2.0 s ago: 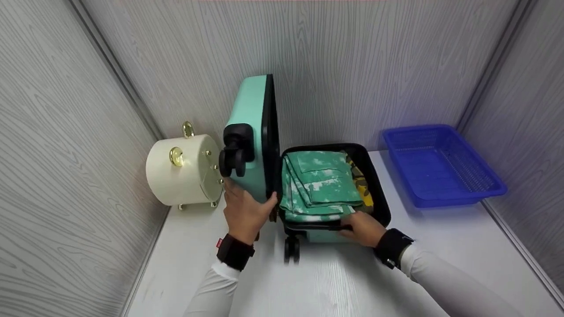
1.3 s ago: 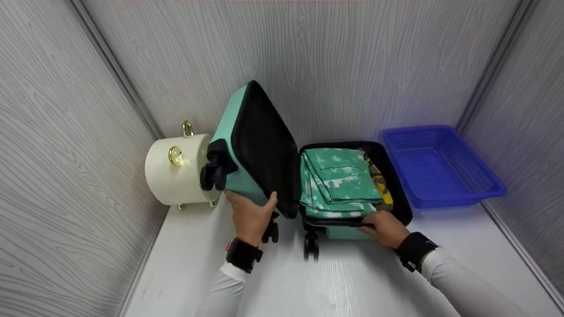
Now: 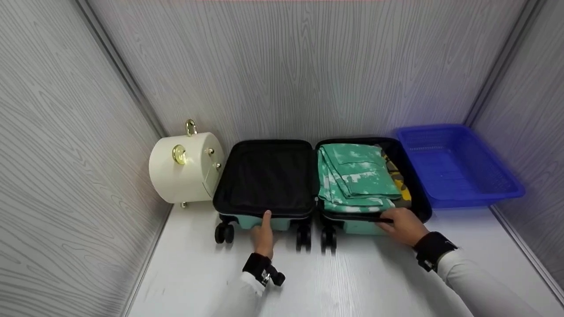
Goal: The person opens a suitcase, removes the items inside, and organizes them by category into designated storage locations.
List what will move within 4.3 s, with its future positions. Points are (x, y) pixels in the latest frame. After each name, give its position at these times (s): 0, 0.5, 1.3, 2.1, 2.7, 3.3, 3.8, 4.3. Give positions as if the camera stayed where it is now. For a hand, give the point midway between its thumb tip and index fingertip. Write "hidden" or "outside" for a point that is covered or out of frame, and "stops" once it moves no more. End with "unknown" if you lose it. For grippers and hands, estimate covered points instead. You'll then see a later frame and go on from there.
blue plastic basket: (458, 167) (458, 167) (458, 167) (458, 167) (471, 182) (478, 184) (474, 178) (430, 158)
right hand: (373, 221) (373, 219) (376, 210) (418, 179) (424, 193) (435, 193) (456, 181) (436, 174)

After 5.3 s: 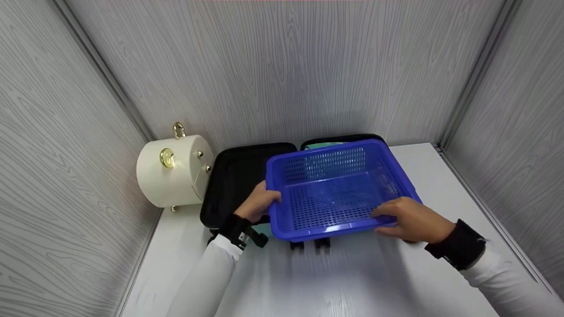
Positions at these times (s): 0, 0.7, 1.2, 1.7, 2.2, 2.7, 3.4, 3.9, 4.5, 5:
blue plastic basket: hidden (343, 224) (348, 255) (347, 271) (346, 277) stops

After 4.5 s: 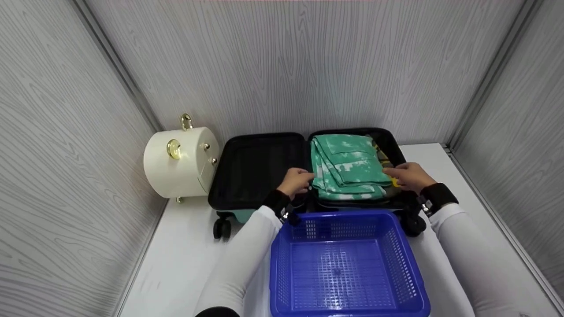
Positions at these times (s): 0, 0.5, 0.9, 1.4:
left hand: (309, 172) (322, 185) (320, 185) (325, 170)
right hand: (387, 166) (373, 170) (373, 165) (371, 165)

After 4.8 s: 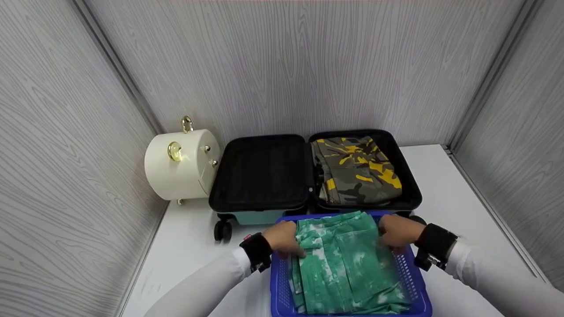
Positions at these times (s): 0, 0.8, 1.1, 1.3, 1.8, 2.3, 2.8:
left hand: (299, 244) (311, 257) (321, 240) (329, 204) (328, 176) (339, 182) (329, 163)
right hand: (375, 241) (352, 258) (348, 238) (357, 196) (390, 173) (382, 177) (385, 161)

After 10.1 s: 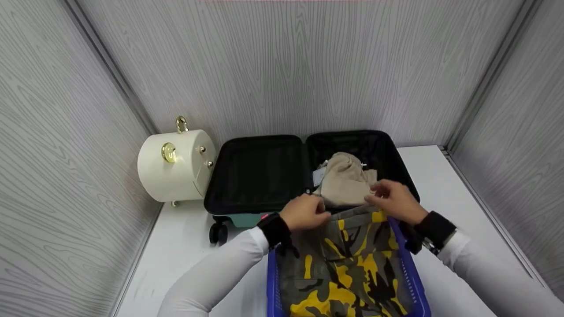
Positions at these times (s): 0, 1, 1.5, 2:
left hand: (321, 213) (328, 197) (325, 188) (329, 158)
right hand: (364, 192) (365, 192) (363, 189) (362, 155)

